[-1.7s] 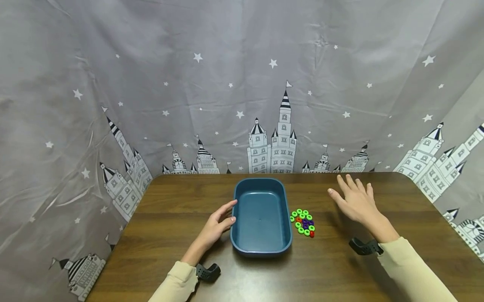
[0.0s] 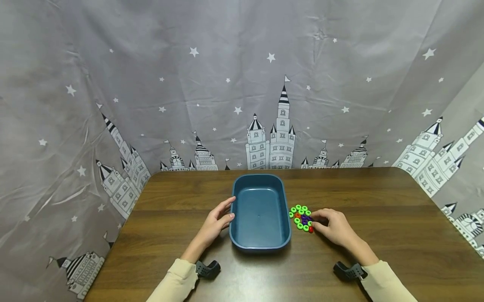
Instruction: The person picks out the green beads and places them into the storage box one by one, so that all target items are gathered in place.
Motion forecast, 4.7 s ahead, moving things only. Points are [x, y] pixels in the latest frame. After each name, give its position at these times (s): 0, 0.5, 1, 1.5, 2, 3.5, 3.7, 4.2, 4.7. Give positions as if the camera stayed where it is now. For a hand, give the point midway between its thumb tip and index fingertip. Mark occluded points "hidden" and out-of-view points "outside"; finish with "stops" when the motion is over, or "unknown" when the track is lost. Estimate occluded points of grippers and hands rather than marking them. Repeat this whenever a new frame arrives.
green ring bead: [310, 223] [310, 224] [313, 225] [313, 225] [313, 225] [287, 191] [277, 188] [256, 184] [245, 188]
right hand: [301, 219] [301, 224] [302, 225] [302, 225] [303, 225] [277, 192] [267, 188] [246, 184] [235, 188]

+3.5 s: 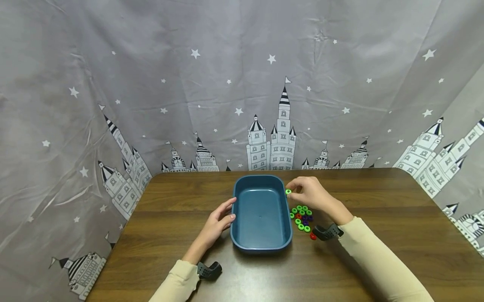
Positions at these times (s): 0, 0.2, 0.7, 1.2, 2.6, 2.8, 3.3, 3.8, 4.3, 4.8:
green ring bead: [288, 192] [278, 189] [257, 185] [246, 188] [244, 199] stops
right hand: [278, 193] [268, 189] [247, 185] [236, 189] [234, 200] [234, 200] [234, 200] [245, 185] [283, 186] [299, 198]

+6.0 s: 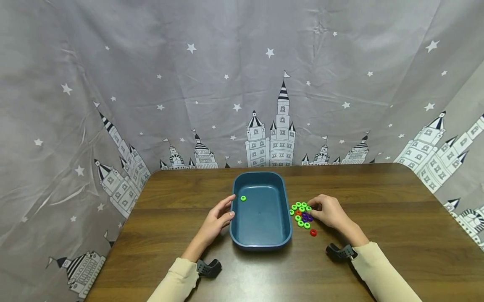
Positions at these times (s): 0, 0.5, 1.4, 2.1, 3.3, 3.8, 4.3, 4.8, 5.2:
green ring bead: [309, 208] [309, 209] [310, 197] [295, 182] [249, 183] [243, 192] [241, 198] [242, 204] [242, 206]
right hand: [300, 208] [299, 209] [300, 198] [286, 182] [238, 184] [232, 192] [231, 199] [232, 205] [233, 206]

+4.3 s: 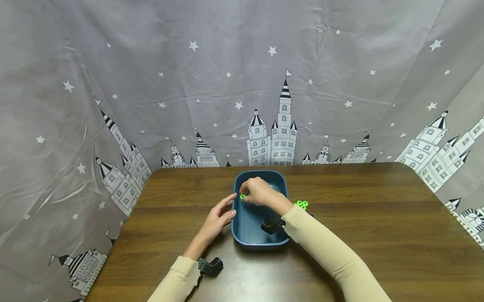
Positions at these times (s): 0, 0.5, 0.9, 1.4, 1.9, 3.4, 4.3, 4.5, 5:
right hand: [232, 197] [233, 203] [234, 205] [234, 205] [234, 201] [296, 192] [295, 202] stops

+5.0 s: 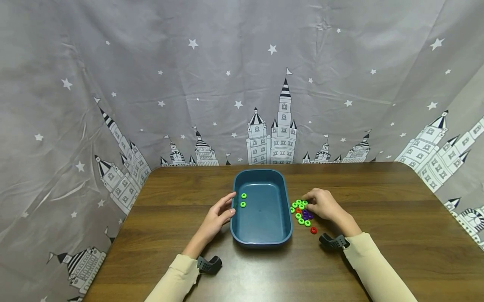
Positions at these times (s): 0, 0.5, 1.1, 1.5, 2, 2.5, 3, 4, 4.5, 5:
green ring bead: [305, 202] [305, 201] [303, 188] [292, 178] [265, 177] [249, 183] [247, 191] [247, 199] stops
right hand: [295, 202] [296, 201] [294, 188] [281, 178] [254, 176] [239, 182] [237, 191] [238, 200] [237, 201] [240, 192]

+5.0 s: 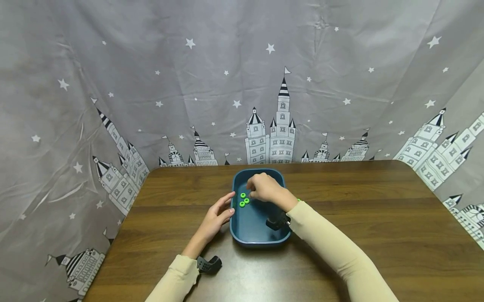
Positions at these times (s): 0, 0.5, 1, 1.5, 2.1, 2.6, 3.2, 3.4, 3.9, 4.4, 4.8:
green ring bead: [298, 201] [298, 201] [298, 201] [298, 200] [299, 200] [303, 194] [283, 188] [271, 193] [246, 211] [242, 221] [243, 225]
right hand: [240, 191] [274, 180] [291, 193] [290, 200] [290, 200] [293, 194] [273, 189] [260, 194] [237, 211] [232, 222] [234, 225]

